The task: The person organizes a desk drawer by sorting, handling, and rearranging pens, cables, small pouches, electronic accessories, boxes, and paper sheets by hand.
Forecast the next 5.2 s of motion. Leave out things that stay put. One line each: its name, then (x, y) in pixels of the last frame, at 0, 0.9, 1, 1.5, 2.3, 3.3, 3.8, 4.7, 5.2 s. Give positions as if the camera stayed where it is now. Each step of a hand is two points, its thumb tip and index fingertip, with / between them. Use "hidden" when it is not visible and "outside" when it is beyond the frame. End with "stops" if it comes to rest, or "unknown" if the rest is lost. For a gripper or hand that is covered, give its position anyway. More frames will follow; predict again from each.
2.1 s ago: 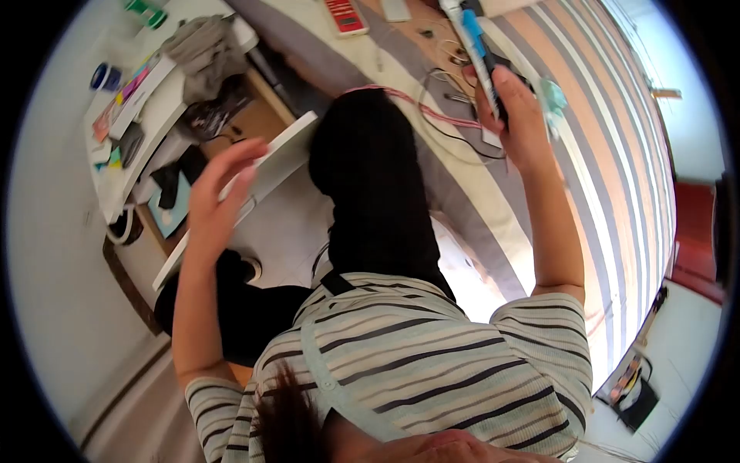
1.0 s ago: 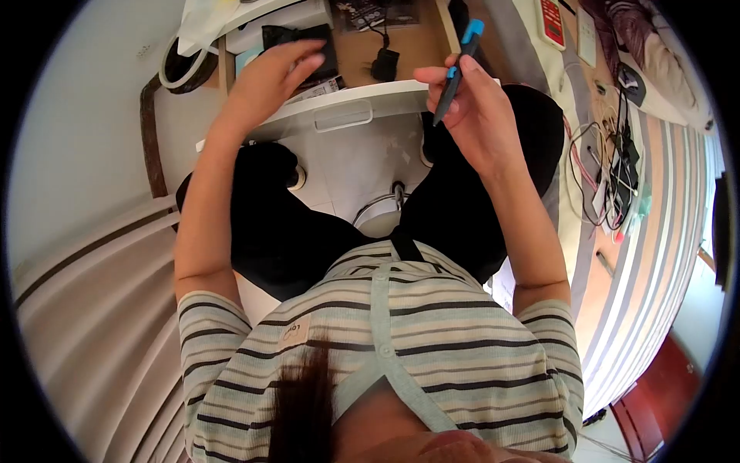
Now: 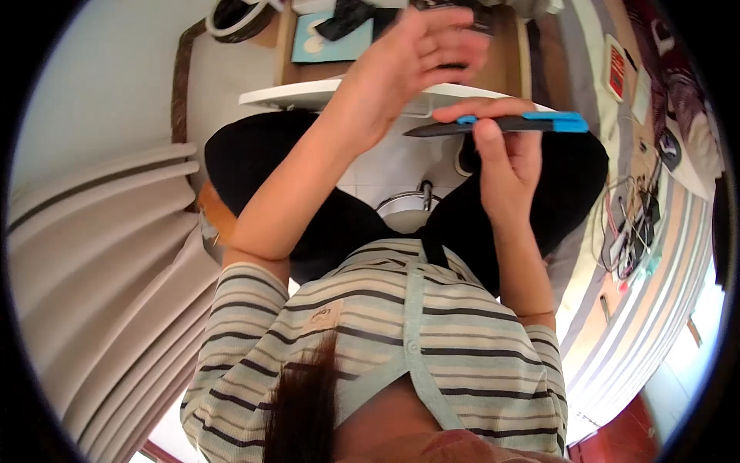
blue and black pen: (497, 124) (508, 115) (498, 101) (499, 93) (367, 71) stops
clear pen with black grip: hidden hidden hidden hidden (638, 220) (640, 238) (628, 232) (624, 189) (617, 194)
tangle of black and white cables with charger: (627, 222) (627, 222) (627, 222) (627, 222) (627, 222) (633, 229) (635, 225) (649, 242) (627, 236)
left hand: (406, 4)/(470, 19) (489, 122)/(493, 127) (476, 93)/(496, 111) (466, 100)/(489, 88) (331, 57)/(331, 58) (512, 124)/(518, 120) (609, 240)/(609, 228) (603, 236)/(605, 206) (604, 234)/(606, 228)
right hand: (478, 126)/(481, 110) (558, 102)/(567, 79) (562, 100)/(560, 84) (548, 93)/(548, 79) (630, 214)/(646, 208) (636, 258)/(636, 249) (624, 247)/(624, 226) (617, 272)/(623, 265) (570, 261)/(599, 253)

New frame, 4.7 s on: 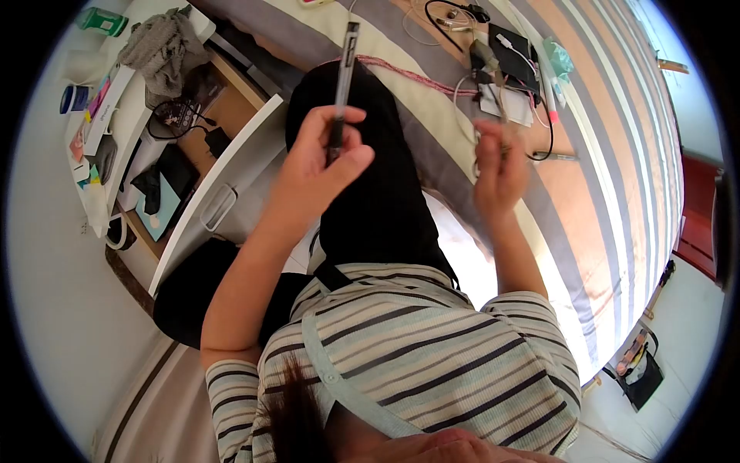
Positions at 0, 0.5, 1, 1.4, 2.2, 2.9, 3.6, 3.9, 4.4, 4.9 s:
clear pen with black grip: (345, 83) (373, 83) (329, 64) (328, 74) (145, 97) hidden hidden (137, 160) (190, 143) hidden
tangle of black and white cables with charger: (476, 64) (456, 88) (424, 85) (421, 77) (216, 130) (81, 230) (95, 204) (146, 168) (204, 143) (212, 128)
left hand: (370, 152)/(359, 117) (404, 131)/(407, 119) (371, 101)/(363, 86) (375, 108)/(367, 90) (189, 114)/(224, 92) unknown
right hand: (478, 136)/(477, 120) (439, 172)/(452, 136) (444, 112)/(452, 63) (419, 109)/(448, 58) (395, 214)/(388, 201) (346, 179)/(318, 166) (258, 155)/(229, 146) (223, 104)/(201, 105) (217, 121)/(214, 114) (238, 96)/(221, 75)

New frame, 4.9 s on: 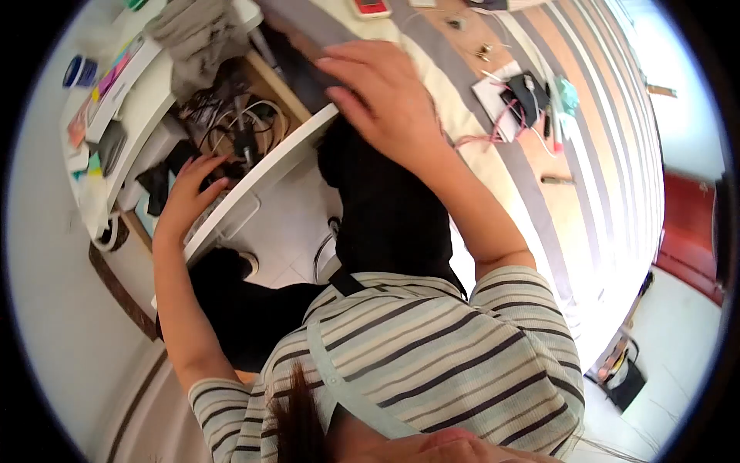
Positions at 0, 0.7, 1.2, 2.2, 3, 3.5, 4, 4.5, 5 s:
black wallet: (528, 93) (528, 93) (511, 119) (490, 64) (484, 69) (364, 122) (194, 163) (174, 177) (145, 202)
dark booklet with gold lettering: (551, 140) (551, 140) (551, 140) (551, 140) (563, 120) (365, 134) hidden hidden hidden
left hand: (233, 175)/(232, 150) (277, 160)/(285, 141) (489, 146)/(495, 121) (493, 96)/(497, 70) (509, 114)/(485, 51) (399, 175)/(339, 73) (191, 190)/(183, 140) (181, 200)/(165, 153) (151, 223)/(137, 182)
right hand: (319, 95)/(310, 68) (527, 148)/(533, 137) (558, 163)/(566, 156) (534, 151)/(537, 144) (540, 113)/(551, 109) (397, 199)/(399, 131) (357, 217)/(351, 188) (345, 203)/(327, 187) (343, 194)/(326, 178)

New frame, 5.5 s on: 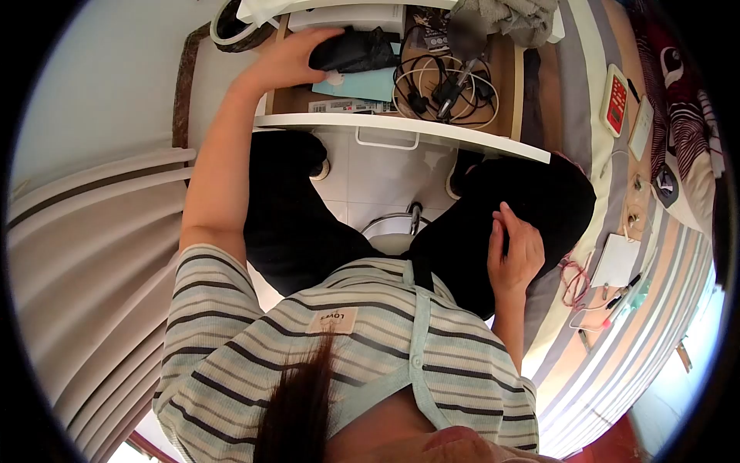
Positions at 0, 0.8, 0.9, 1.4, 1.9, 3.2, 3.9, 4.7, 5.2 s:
black wallet: (340, 52) (322, 59) (323, 63) (354, 71) (336, 52) stops
crumpled black pouch: (377, 49) (377, 58) (384, 64) (439, 52) (495, 46) (469, 80) stops
long clear plastic sleeve: (649, 276) (649, 276) (649, 276) (649, 276) (649, 276) (659, 285) (632, 229) (558, 172) (550, 166)
white wand with pink end and cord: (619, 306) (619, 306) (619, 306) (619, 306) (619, 306) (641, 306) (640, 254) (614, 223) (601, 213)
left hand: (323, 72)/(346, 26) (305, 84)/(328, 34) (304, 85)/(326, 36) (327, 87)/(363, 45) (316, 72)/(342, 33) (332, 49)/(333, 21) (491, 150)/(521, 121) (565, 165)/(566, 166) (557, 162)/(557, 167)
right hand: (501, 221)/(504, 205) (385, 69)/(375, 53) (396, 72)/(385, 56) (395, 73)/(387, 65) (484, 97)/(485, 73) (629, 306)/(629, 304) (624, 269)/(624, 244) (603, 245)/(593, 227) (585, 234)/(572, 225)

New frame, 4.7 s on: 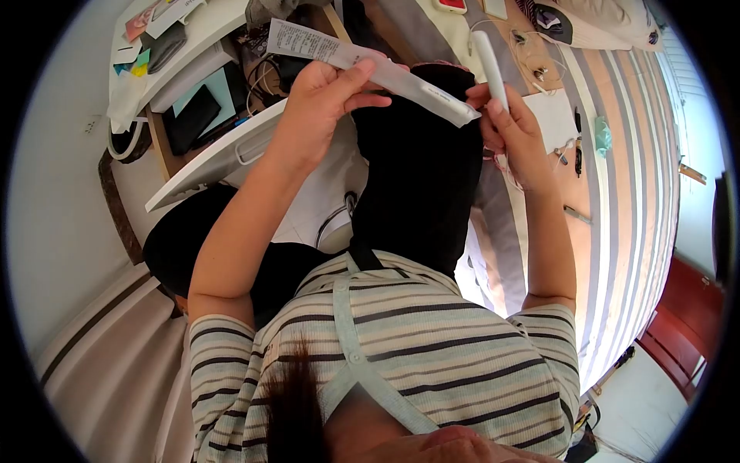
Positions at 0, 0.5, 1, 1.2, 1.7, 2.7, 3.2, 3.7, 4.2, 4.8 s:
long clear plastic sleeve: (372, 69) (346, 71) (318, 74) (296, 75) (251, 77) hidden hidden hidden (218, 128) (218, 128)
white wand with pink end and cord: (491, 75) (459, 75) (438, 56) (421, 53) (528, 87) (568, 160) (588, 144) (257, 57) (218, 38) (224, 46)
small blue and silver stick: hidden hidden hidden hidden hidden hidden (565, 145) (243, 108) (191, 101) (190, 102)
left hand: (369, 59)/(385, 60) (346, 61)/(367, 67) (301, 61)/(345, 69) (291, 66)/(332, 72) (274, 75)/(302, 70) (224, 128)/(235, 110) (299, 100)/(309, 83) (221, 100)/(245, 89) (180, 91)/(197, 96) (177, 95)/(195, 94)
right hand: (491, 101)/(472, 94) (456, 102)/(444, 107) (444, 85)/(431, 99) (430, 81)/(416, 91) (518, 103)/(514, 100) (561, 168)/(571, 156) (567, 152)/(571, 136) (264, 88)/(259, 72) (235, 54)/(230, 51) (239, 36)/(230, 62)

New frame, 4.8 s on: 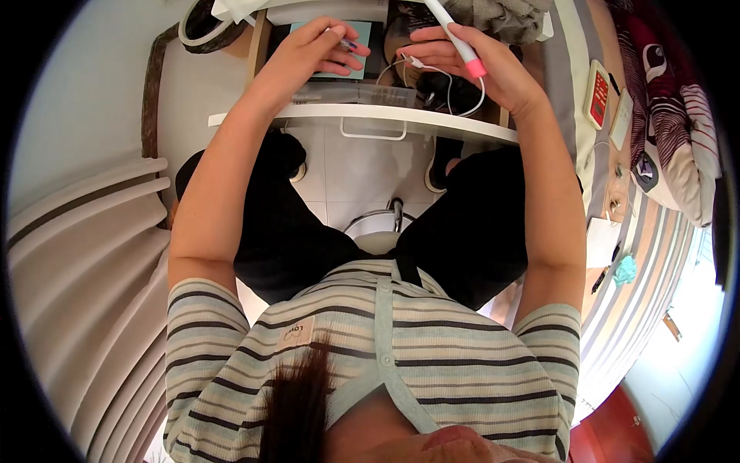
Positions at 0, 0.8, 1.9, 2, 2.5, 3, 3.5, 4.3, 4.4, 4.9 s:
white wand with pink end and cord: (454, 35) (497, 11) (508, 33) (517, 37) (507, 35) (487, 36) (424, 94) stops
small blue and silver stick: (346, 44) (408, 59) hidden hidden hidden hidden hidden hidden hidden hidden
left hand: (340, 27)/(355, 39) (446, 90)/(450, 73) outside/(328, 7) outside/(326, 10) (373, 59)/(369, 62) (341, 82)/(328, 82) (368, 48)/(374, 37) (364, 50)/(385, 39) (364, 55)/(384, 43) (384, 59)/(397, 49)
right hand: (452, 25)/(414, 37) outside (504, 39)/(499, 20) (510, 39)/(502, 23) (525, 28)/(485, 18) (499, 40)/(474, 32) (461, 93)/(452, 73) (618, 212)/(637, 205) (613, 209)/(627, 200) (609, 229)/(618, 226)

